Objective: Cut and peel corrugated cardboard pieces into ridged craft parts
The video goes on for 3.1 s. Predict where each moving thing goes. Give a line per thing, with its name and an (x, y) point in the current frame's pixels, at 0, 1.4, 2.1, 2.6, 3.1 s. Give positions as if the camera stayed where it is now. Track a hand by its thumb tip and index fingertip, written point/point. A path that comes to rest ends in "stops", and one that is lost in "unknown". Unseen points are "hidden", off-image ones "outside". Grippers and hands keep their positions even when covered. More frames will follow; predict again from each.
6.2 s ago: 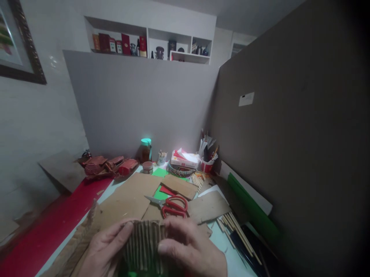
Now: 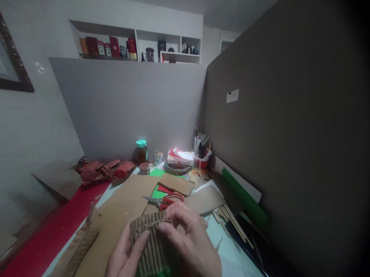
small ridged cardboard piece: (150, 242) (152, 245) (147, 238) (142, 231) hidden
flat rectangular cardboard piece: (204, 200) (204, 200) (191, 190) (156, 223) (159, 219)
left hand: (148, 225)/(148, 214) (146, 213)/(146, 216) unknown
right hand: (162, 226)/(168, 230) (175, 208)/(172, 202) (193, 188)/(193, 192) (168, 235)/(157, 232) (186, 234)/(169, 211)

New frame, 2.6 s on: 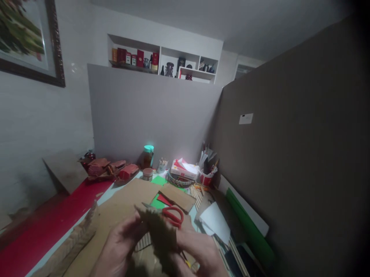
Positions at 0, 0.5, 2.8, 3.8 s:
flat rectangular cardboard piece: (160, 235) (164, 232) (164, 230) (163, 226)
left hand: (150, 218)/(155, 214) (136, 225)/(146, 217) unknown
right hand: (167, 251)/(156, 245) (187, 254)/(171, 224) (174, 238)/(175, 252) (187, 222)/(182, 234)

